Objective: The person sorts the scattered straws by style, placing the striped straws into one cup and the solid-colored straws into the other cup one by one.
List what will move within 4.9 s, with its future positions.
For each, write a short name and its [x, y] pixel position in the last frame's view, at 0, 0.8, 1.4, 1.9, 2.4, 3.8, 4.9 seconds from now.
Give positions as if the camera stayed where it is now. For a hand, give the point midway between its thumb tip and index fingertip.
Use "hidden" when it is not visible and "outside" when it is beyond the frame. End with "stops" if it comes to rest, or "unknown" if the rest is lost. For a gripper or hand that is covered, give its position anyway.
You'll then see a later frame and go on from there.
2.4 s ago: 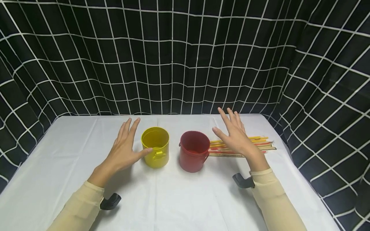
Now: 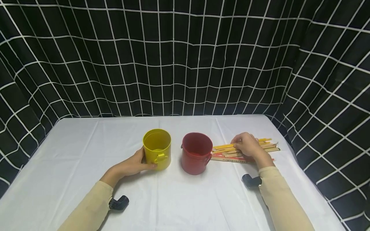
yellow straw in clear wrapper: [241, 144] [241, 112] [246, 111] [209, 128] [193, 134] [179, 132] [179, 132]
right hand: [236, 142] [241, 117] [243, 112] [215, 127] [202, 132] [237, 123] [241, 142]

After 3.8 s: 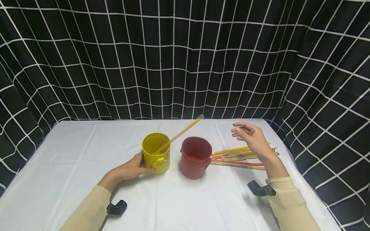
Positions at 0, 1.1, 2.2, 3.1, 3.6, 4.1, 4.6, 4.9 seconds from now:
yellow straw in clear wrapper: [238, 150] [241, 150] [252, 133] [260, 114] [270, 112] [256, 117] [232, 124] [212, 124]
right hand: [236, 127] [240, 146] [245, 128] [255, 116] [264, 111] [250, 116] [229, 124] [213, 123]

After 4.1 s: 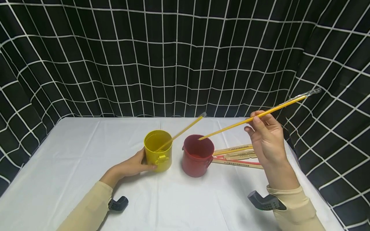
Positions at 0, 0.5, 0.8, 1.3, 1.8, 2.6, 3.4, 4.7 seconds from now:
yellow straw in clear wrapper: [260, 116] [236, 122] [215, 122] [196, 129] [190, 133] [180, 133] stops
right hand: [254, 115] [232, 122] [216, 122] [199, 129] [196, 132] [208, 124] [230, 123] [238, 142]

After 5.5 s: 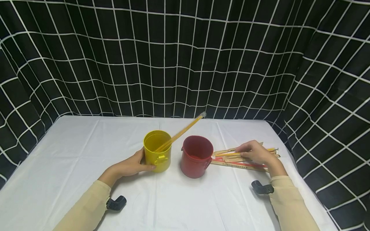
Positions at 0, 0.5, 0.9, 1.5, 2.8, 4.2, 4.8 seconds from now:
yellow straw in clear wrapper: [246, 153] [245, 152] [246, 151] [250, 143] [265, 116] [228, 124] [195, 123]
right hand: [241, 150] [241, 151] [241, 148] [242, 140] [262, 117] [231, 123] [202, 122]

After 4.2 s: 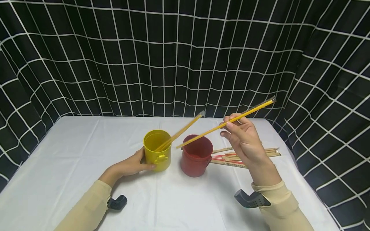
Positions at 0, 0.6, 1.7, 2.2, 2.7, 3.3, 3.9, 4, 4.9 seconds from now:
yellow straw in clear wrapper: [227, 123] [194, 122] [177, 125] stops
red straw in clear wrapper: [231, 155] [231, 155] [231, 155] [231, 155] [231, 155] [243, 150] [244, 150] [244, 150] [244, 153]
right hand: [230, 122] [202, 121] [200, 123] [228, 128] [239, 145] [244, 147] [244, 147] [243, 148] [243, 151]

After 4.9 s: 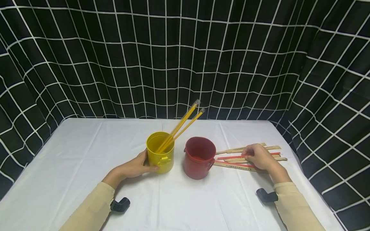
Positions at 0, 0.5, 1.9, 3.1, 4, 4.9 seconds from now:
red straw in clear wrapper: [248, 156] [252, 148] [258, 119] [271, 126] [224, 122] [196, 134]
right hand: [246, 153] [248, 145] [253, 122] [270, 124] [225, 121] [199, 135]

